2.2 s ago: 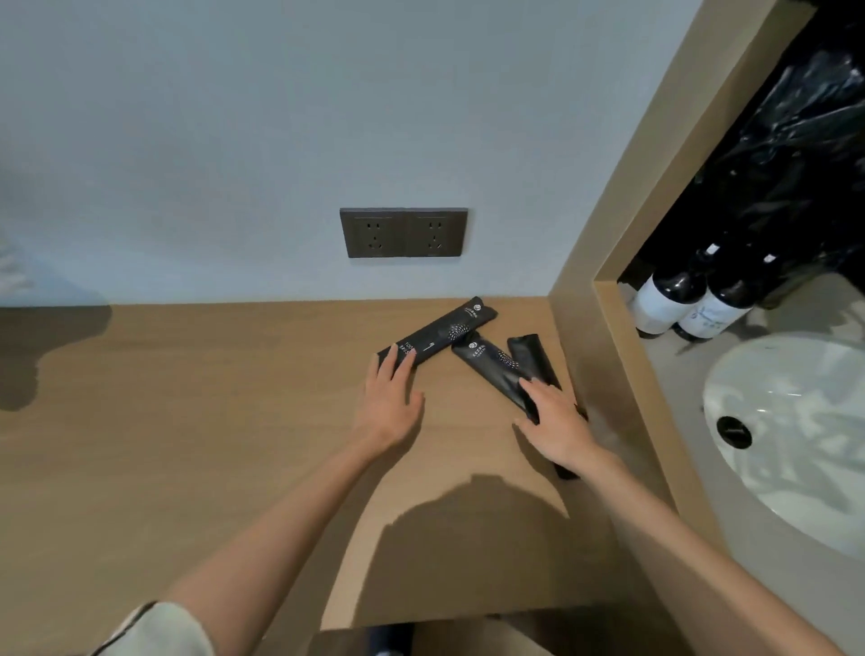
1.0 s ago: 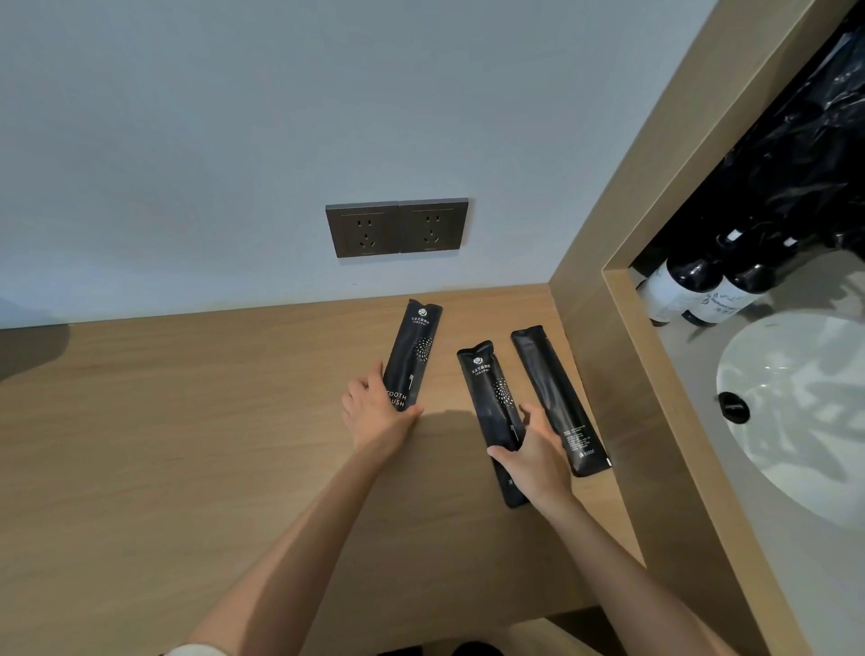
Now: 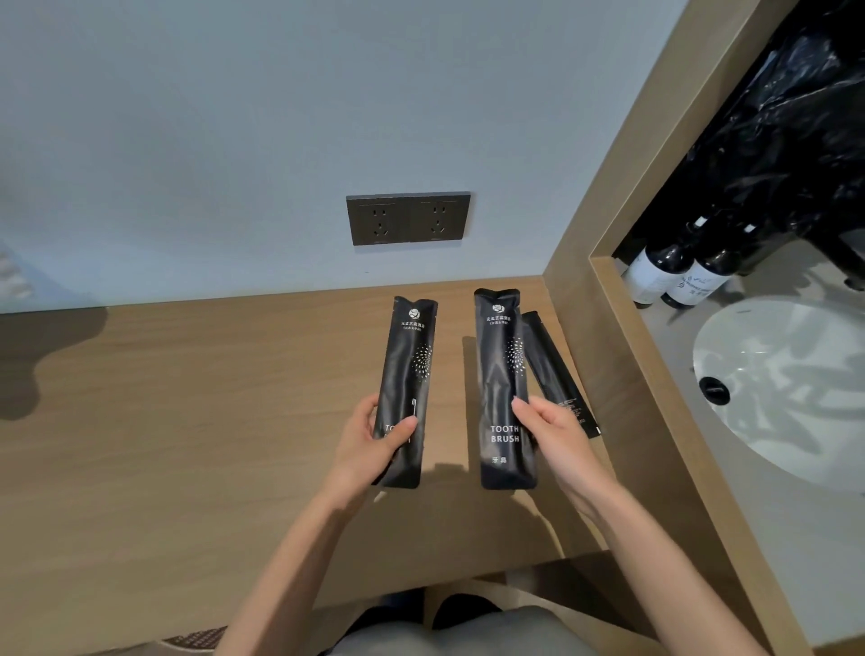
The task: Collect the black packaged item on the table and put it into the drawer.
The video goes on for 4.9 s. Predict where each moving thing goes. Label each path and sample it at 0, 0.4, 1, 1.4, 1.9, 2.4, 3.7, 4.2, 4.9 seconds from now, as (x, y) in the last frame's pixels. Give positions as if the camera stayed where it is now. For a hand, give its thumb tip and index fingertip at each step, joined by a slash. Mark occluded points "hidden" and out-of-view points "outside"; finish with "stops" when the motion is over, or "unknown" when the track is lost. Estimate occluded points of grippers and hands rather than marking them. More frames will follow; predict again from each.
black toothbrush packet: (406, 390) (399, 392) (392, 373) (388, 353) (381, 356) (431, 348) outside outside outside
black toothbrush packet: (503, 388) (443, 416) (428, 397) (420, 378) (413, 381) (467, 375) outside outside outside
black toothbrush packet: (556, 375) (556, 375) (556, 375) (546, 366) (537, 364) (583, 379) outside outside outside
left hand: (414, 421)/(400, 397) (418, 422)/(408, 399) (419, 418)/(400, 388) (412, 396)/(394, 366) (405, 397)/(388, 366) (456, 399)/(435, 361) outside outside outside
right hand: (513, 401)/(492, 405) (456, 435)/(459, 425) (497, 404)/(506, 383) (549, 410)/(559, 369) (555, 397)/(554, 373) (578, 413)/(584, 386) outside outside outside

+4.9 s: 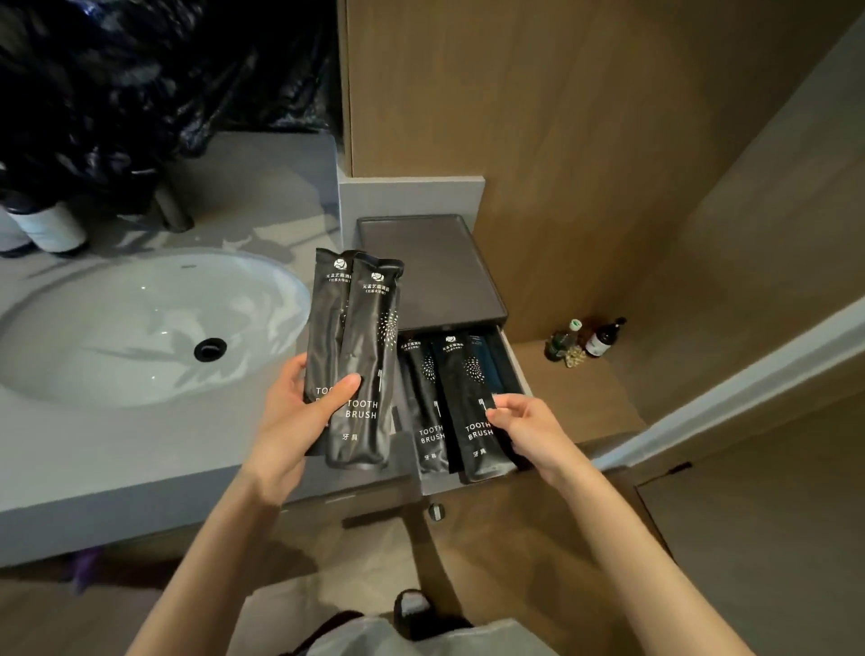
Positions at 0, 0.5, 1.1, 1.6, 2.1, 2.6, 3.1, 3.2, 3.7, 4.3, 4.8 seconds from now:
black toothbrush packet: (326, 345) (315, 387) (328, 393) (313, 389) (323, 374) (334, 373) (396, 366) (405, 370) (376, 374) (366, 383) (369, 381)
black toothbrush packet: (366, 360) (365, 395) (376, 406) (360, 399) (367, 386) (377, 384) (441, 383) (450, 381) (502, 419) (472, 399) (477, 399)
black toothbrush packet: (469, 404) (460, 398) stops
left hand: (361, 378)/(341, 353) (360, 412)/(327, 387) (374, 423)/(322, 384) (363, 416)/(313, 384) (363, 404)/(336, 380) (372, 400)/(344, 376) (444, 396)/(396, 367) (440, 396)/(415, 371) (397, 376)/(385, 369) (380, 393)/(372, 381) (380, 389)/(372, 378)
right hand: (487, 409)/(478, 404) (472, 408)/(470, 401) (472, 407)/(471, 393) (464, 407)/(463, 395) (463, 458)/(434, 367) (462, 461)/(427, 367) (451, 361)/(454, 332) (460, 359)/(462, 330) (508, 396)/(495, 372) (491, 377)/(470, 341) (469, 444)/(448, 365)

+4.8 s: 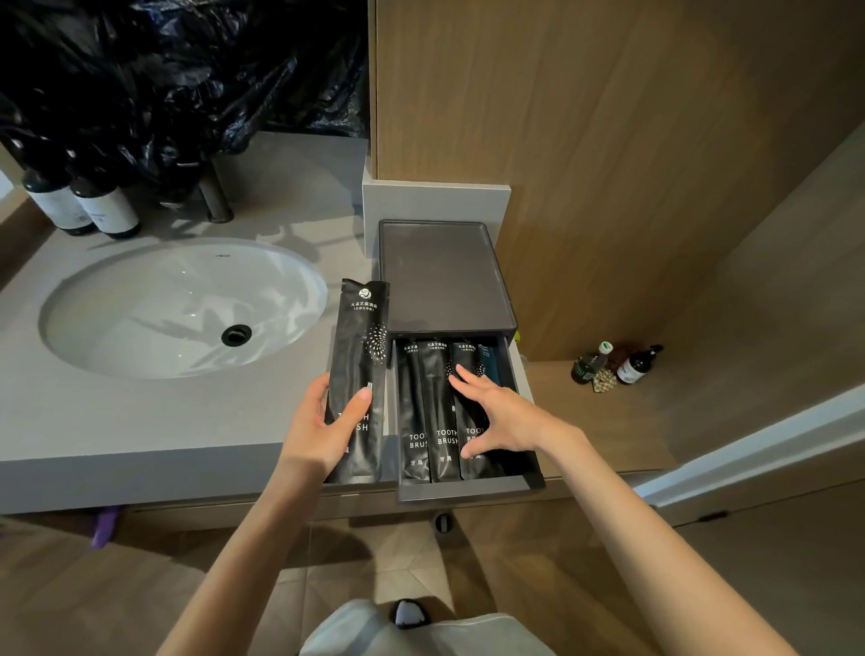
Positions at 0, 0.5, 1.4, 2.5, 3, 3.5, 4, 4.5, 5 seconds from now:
black toothbrush packet: (358, 379) (349, 382) (340, 386) (335, 385) (390, 385) (488, 442) (496, 410) (496, 402) (496, 402)
left hand: (366, 387)/(362, 375) (361, 388)/(354, 375) (354, 393)/(352, 382) (351, 394)/(353, 383) (392, 388)/(399, 372) (475, 442)/(475, 445) (478, 402)/(464, 390) (488, 399)/(474, 363) (454, 452)/(458, 369)
right hand: (459, 455)/(449, 372) (465, 401)/(468, 361) (461, 440)/(453, 366) (413, 425)/(421, 360) (449, 363)/(442, 340) (504, 401)/(499, 378) (529, 410)/(524, 387) (518, 416)/(515, 384) (478, 417)/(481, 371)

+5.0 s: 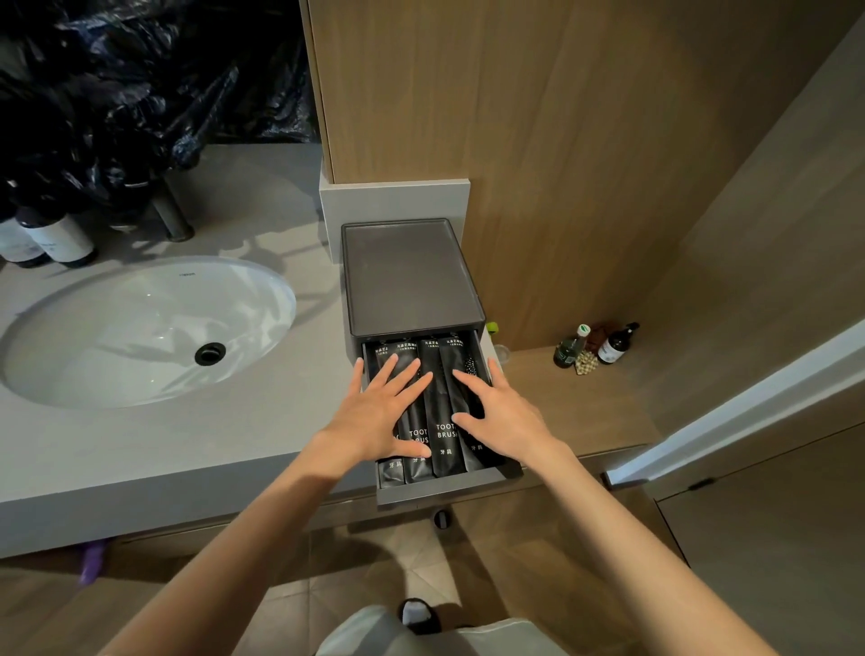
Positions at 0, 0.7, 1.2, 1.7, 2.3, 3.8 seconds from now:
dark gray box drawer: (435, 414) (435, 414) (435, 414) (436, 413) (434, 399) (418, 347)
left hand: (431, 450)/(430, 367) (439, 462)/(429, 368) (426, 441)/(416, 374) (413, 495)/(411, 471) (408, 457)/(408, 435) (371, 337)/(379, 310)
right hand: (453, 413)/(453, 367) (455, 410)/(460, 367) (470, 417)/(463, 374) (471, 483)/(463, 459) (471, 453)/(463, 434) (467, 326)/(450, 304)

